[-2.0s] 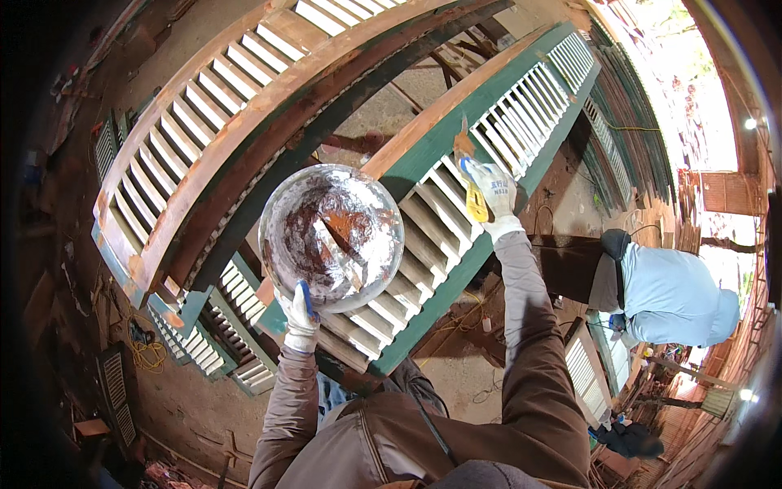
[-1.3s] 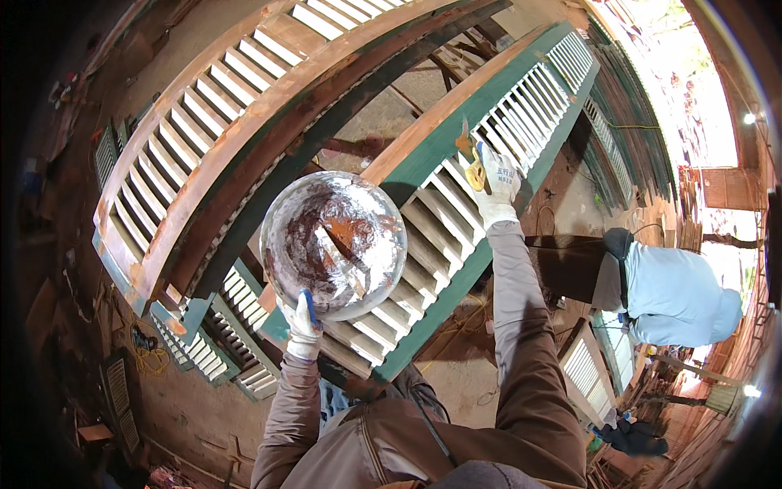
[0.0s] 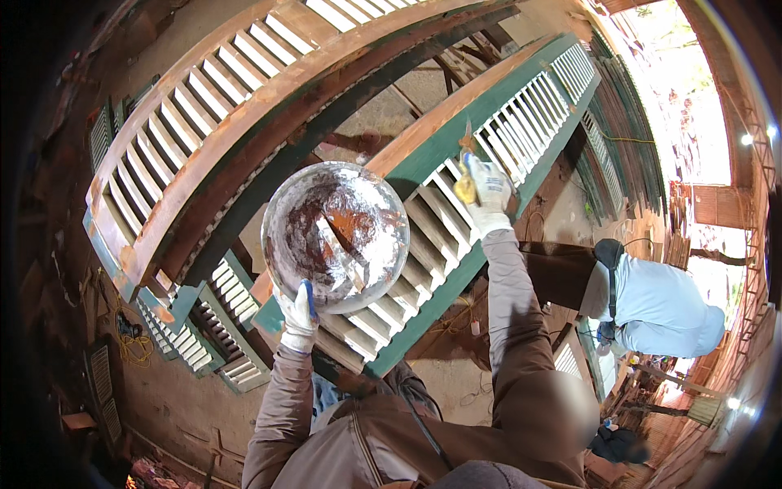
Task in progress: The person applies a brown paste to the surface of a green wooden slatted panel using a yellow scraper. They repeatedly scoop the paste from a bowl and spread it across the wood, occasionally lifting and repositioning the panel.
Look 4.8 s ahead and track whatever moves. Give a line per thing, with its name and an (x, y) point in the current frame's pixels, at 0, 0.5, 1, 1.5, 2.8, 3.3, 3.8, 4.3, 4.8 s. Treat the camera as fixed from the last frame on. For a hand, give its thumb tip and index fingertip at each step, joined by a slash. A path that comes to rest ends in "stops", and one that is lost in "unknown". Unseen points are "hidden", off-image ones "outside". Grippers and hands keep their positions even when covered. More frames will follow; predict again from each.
metal bowl of brown paste: (335, 236) (332, 236) (331, 238) (321, 213) (243, 366) (234, 358) (120, 210) (111, 211) (111, 211)
yellow-handled scraper: (466, 178) (473, 178) (497, 167) (521, 316) (330, 445) (263, 435) (141, 210) (122, 211) (122, 211)
left hand: (307, 290)/(300, 274) (303, 287)/(290, 267) (299, 283)/(275, 260) (285, 251)/(276, 232) (223, 389)/(230, 380) (230, 379)/(233, 368) (123, 236)/(131, 223) (210, 338)/(214, 338) (248, 313)/(236, 284)
right hand: (469, 181)/(471, 157) (464, 177)/(470, 161) (491, 165)/(490, 157) (515, 305)/(520, 291) (328, 410)/(310, 399) (266, 408)/(236, 399) (416, 417)/(423, 412) (386, 426)/(386, 424) (398, 429)/(393, 430)

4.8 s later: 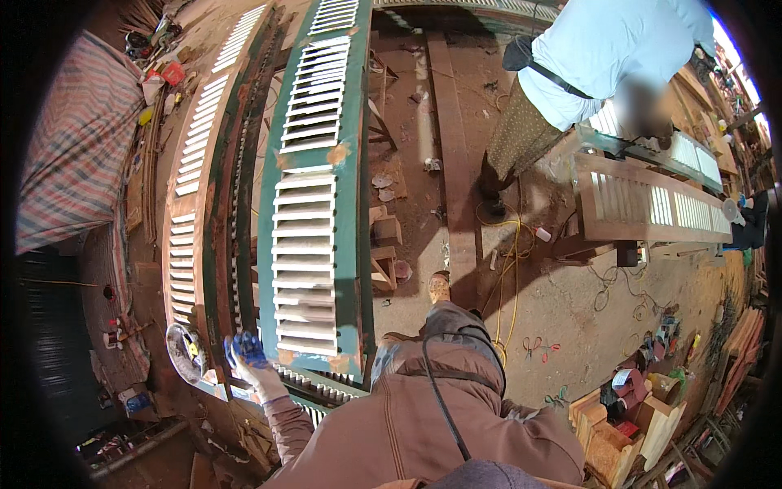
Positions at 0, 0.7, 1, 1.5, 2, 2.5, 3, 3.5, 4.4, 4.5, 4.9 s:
green air blow gun: hidden hidden hidden hidden hidden hidden (541, 40) (541, 40) (543, 20) (548, 15) (545, 5)
left hand: (232, 345)/(227, 336) (320, 236)/(314, 223) (345, 184)/(326, 172) (356, 195)/(328, 176) (347, 122)/(331, 111) outside (437, 32)/(433, 35) (506, 11)/(502, 13) (538, 16)/(529, 15) (548, 15)/(543, 19) outside
right hand: (502, 385)/(502, 388) (504, 356)/(501, 362) (530, 280)/(529, 289) (457, 108)/(455, 110) (440, 41)/(438, 47) (497, 52)/(494, 53) (541, 36)/(540, 37) (531, 30)/(533, 35) (531, 12)/(529, 13) outside outside

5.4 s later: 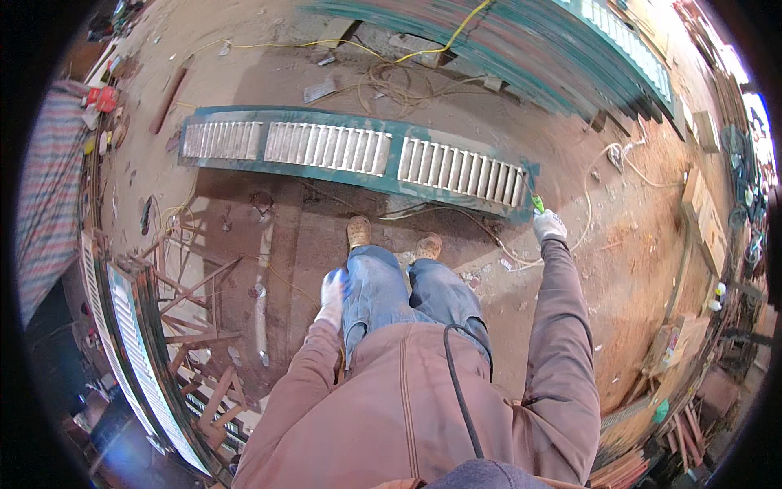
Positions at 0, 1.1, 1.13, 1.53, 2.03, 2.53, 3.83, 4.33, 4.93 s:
green air blow gun: (539, 205) (282, 146) (304, 141) (492, 185) (256, 136) (223, 115) (401, 155) (550, 239) (354, 149)
left hand: (338, 269)/(341, 269) (273, 336)/(278, 336) (272, 331)/(277, 332) (290, 298)/(296, 298) (300, 330)/(307, 328) (312, 319)/(319, 316) (290, 297)/(295, 298) (324, 295)/(322, 302) (323, 312)/(329, 315)
right hand: (535, 208)/(542, 218) (262, 158)/(276, 158) (280, 155)/(294, 154) (460, 178)/(476, 185) (240, 137)/(257, 136) (209, 123)/(223, 120) (375, 151)/(393, 156) (542, 232)/(545, 246) (345, 149)/(356, 139)

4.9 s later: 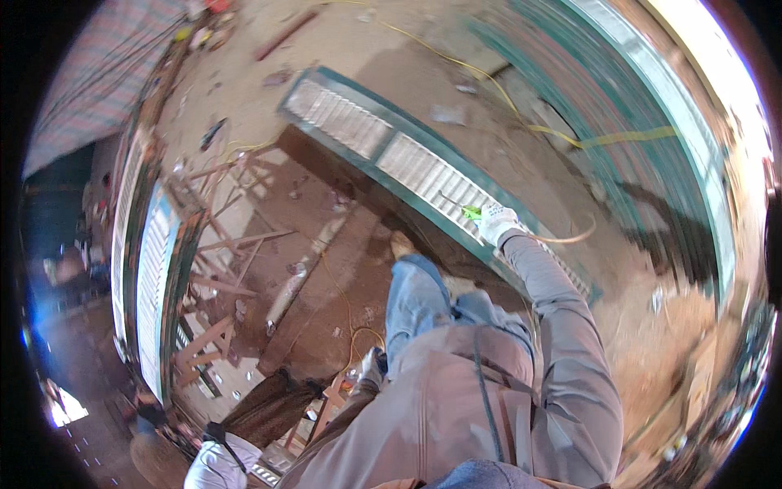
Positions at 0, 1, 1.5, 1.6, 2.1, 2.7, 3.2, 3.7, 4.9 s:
green air blow gun: (472, 213) (394, 128) (554, 338) (559, 373) (496, 394) (478, 319) (517, 341) (381, 213) hidden
left hand: (373, 344)/(377, 348) (341, 291)/(346, 294) (388, 229)/(385, 235) (401, 219)/(399, 228) (408, 212)/(413, 215) (415, 202)/(416, 209) (427, 195)/(430, 203) (436, 201)/(430, 210) (432, 209)/(428, 211)
right hand: (476, 223)/(487, 215) (393, 130)/(405, 138) (548, 339)/(549, 353) (553, 370)/(552, 384) (494, 396)/(500, 403) (475, 327)/(485, 328) (506, 344)/(516, 347) (382, 228)/(388, 225) (499, 204)/(507, 202)

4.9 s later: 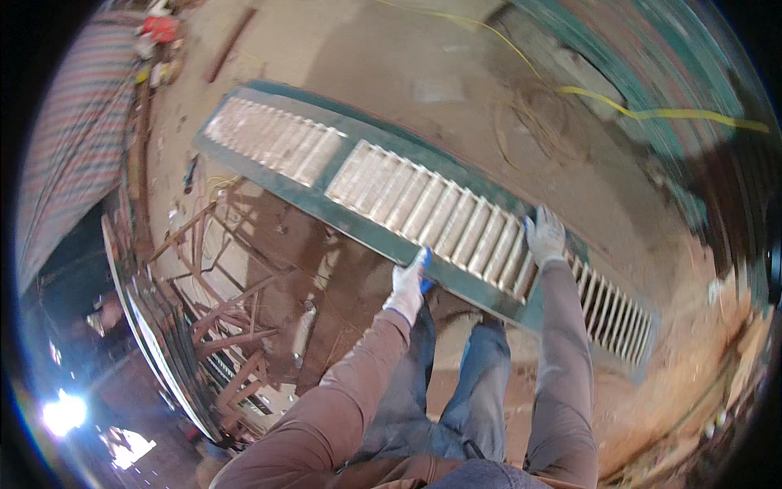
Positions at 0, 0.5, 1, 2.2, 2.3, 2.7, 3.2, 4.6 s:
dusty green slatted panel: (440, 218) (437, 205) (439, 223) (309, 189) (305, 201) (277, 271) (214, 335) (185, 391)
left hand: (426, 252)/(423, 252) (418, 244)/(422, 244) (435, 285)/(426, 291) (290, 351)/(280, 318) (291, 399)/(278, 353) (295, 476)/(277, 428) (226, 475)/(231, 450) (194, 445)/(190, 441)
right hand: (532, 218)/(544, 209) (498, 183)/(513, 184) (515, 224)/(516, 234) (379, 219)/(416, 222) (378, 227)/(417, 225) (371, 283)/(421, 273) (334, 343)/(378, 342) (151, 355)/(153, 341)

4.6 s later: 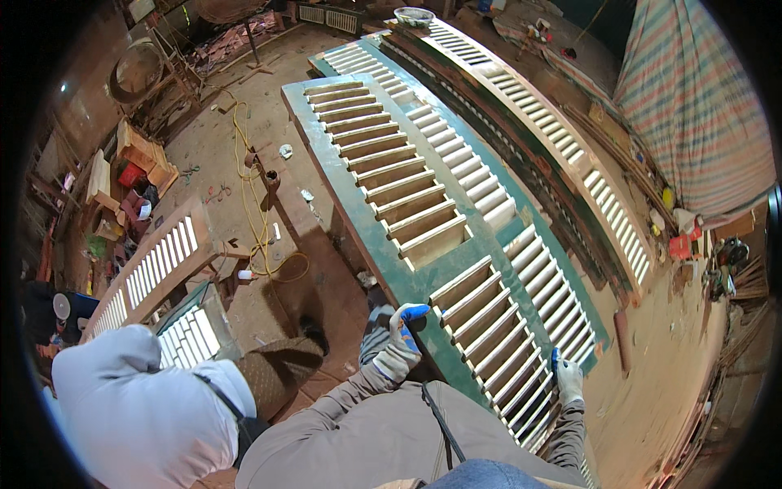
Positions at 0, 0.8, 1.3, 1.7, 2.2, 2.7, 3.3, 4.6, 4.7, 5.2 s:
metal bowl of brown paste: (413, 17) (413, 17) (413, 17) (413, 17) (413, 17) (413, 17) (413, 17) (374, 26) (364, 26) (340, 24)
yellow-handled scraper: hidden (412, 27) (412, 27) (412, 27) (412, 27) (412, 27) (412, 27) (377, 34) (368, 35) (356, 28)
dusty green slatted panel: (491, 342) (469, 175) (457, 170) (460, 148) stops
left hand: (416, 308)/(431, 311) (398, 140)/(413, 149) (398, 151)/(406, 153) (394, 142)/(402, 144) (356, 198)/(337, 211) (309, 184)/(301, 193) (252, 110)/(251, 104) (361, 16)/(367, 25) (357, 22)/(361, 27) (333, 23)/(339, 32)
right hand: (557, 350)/(558, 367) (530, 184)/(537, 205) (521, 182)/(525, 187) (550, 171)/(561, 168) (518, 155)/(522, 149) (404, 111)/(422, 90) (393, 113)/(412, 107) (369, 34)/(368, 38) (361, 31)/(363, 36) (353, 13)/(360, 16)

